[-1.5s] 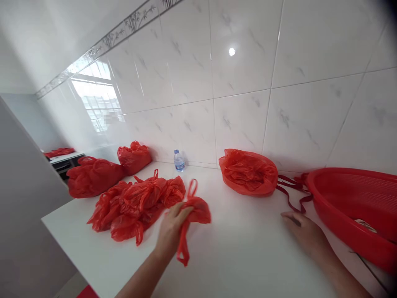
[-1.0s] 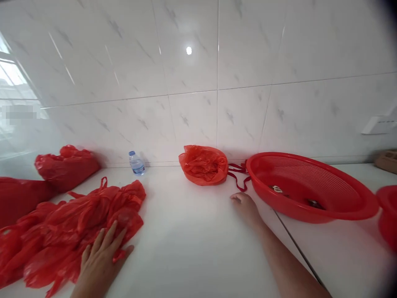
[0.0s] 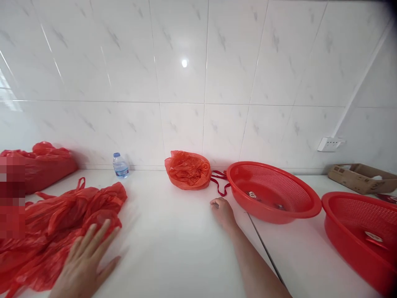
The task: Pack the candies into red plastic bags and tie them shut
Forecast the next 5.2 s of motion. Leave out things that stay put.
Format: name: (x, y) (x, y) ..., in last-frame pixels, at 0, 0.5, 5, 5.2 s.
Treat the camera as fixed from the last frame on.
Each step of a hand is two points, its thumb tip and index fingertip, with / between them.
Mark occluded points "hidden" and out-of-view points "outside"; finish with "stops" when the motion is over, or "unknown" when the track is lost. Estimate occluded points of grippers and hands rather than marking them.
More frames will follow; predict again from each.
red plastic colander basket: (272, 192) (272, 192) (269, 210) (272, 214)
left hand: (116, 253)/(118, 229) (184, 232)/(183, 214) (222, 220)/(222, 204) (225, 222)/(225, 213)
right hand: (216, 206)/(211, 206) (210, 213)/(206, 211) unknown

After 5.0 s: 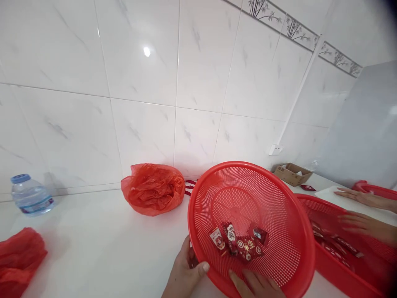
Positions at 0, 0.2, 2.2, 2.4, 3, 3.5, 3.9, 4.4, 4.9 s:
red plastic colander basket: (249, 229) (249, 230) (306, 267) (312, 273) outside stops
red plastic bag: hidden hidden hidden (151, 184) (157, 170) outside outside outside outside
left hand: (207, 264)/(202, 232) (211, 265)/(206, 244) (158, 211)/(158, 202) (154, 192)/(152, 186) (152, 178)/(155, 169) outside outside outside outside

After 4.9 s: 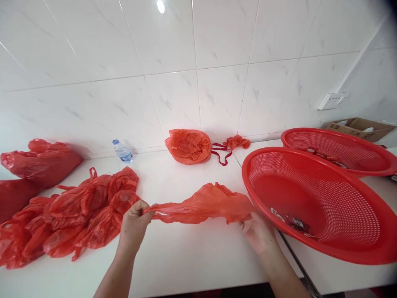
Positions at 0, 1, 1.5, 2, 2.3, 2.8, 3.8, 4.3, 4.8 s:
red plastic bag: (208, 205) (209, 218) (199, 219) (203, 216) (207, 212) (200, 199) (205, 196) (198, 199) (196, 201)
handful of red-wrapped candies: (279, 215) (279, 215) (279, 215) (279, 215) (279, 215) (279, 215) hidden hidden (264, 189)
left hand: (157, 211)/(148, 218) (145, 218)/(151, 206) unknown

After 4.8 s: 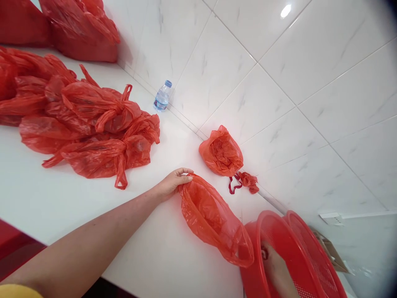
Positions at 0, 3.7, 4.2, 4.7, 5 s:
handful of red-wrapped candies: (265, 252) (206, 201) stops
handful of dark red candy packets: hidden hidden hidden (280, 254) (270, 245)

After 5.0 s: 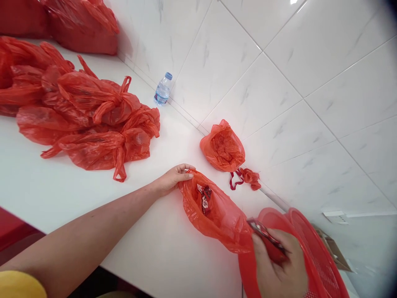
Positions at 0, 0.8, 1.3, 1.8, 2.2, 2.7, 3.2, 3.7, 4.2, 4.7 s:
red plastic bag: (215, 212) (216, 209) (217, 209) (215, 209) (216, 210) (223, 212) (236, 223) (251, 234) (211, 203) (210, 209)
handful of red-wrapped candies: (205, 199) (205, 199) (205, 199) (205, 199) (205, 199) (215, 198) (230, 205) hidden hidden hidden
handful of dark red candy packets: (270, 240) (211, 204) (211, 204) (211, 204) (211, 204) (215, 208) hidden hidden hidden hidden
left hand: (195, 176)/(195, 170) (194, 176)/(194, 169) (194, 175)/(195, 169) (193, 176)/(194, 170) (192, 181)/(193, 170) (204, 184)/(204, 177) (227, 174)/(221, 171) (229, 180)/(227, 146) (210, 170)/(208, 162) (210, 180)/(212, 181)
right hand: (253, 233)/(262, 228) (239, 251)/(251, 241) (243, 252)/(256, 243) (232, 249)/(247, 238) (230, 252)/(246, 238) (236, 259)/(249, 242) (257, 267)/(273, 249) (285, 256)/(322, 248) (239, 194)/(237, 187) (241, 189)/(229, 183)

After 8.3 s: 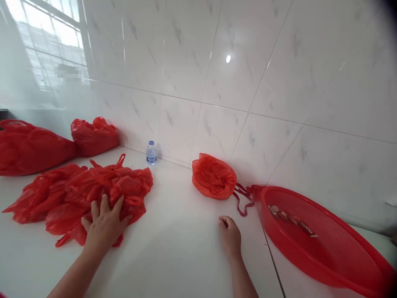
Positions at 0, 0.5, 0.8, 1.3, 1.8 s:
red plastic bag: (121, 207) (131, 196) stops
crumpled red plastic bag: hidden hidden (219, 174) (224, 171) (218, 191)
left hand: (127, 209)/(123, 196) (218, 185)/(223, 180) (226, 177)/(230, 177) (227, 169)/(228, 171) (214, 184)/(213, 185)
right hand: (221, 221)/(219, 218) (222, 220)/(218, 223) (223, 219)/(218, 220) (223, 219)/(218, 220) (230, 213)/(222, 219)

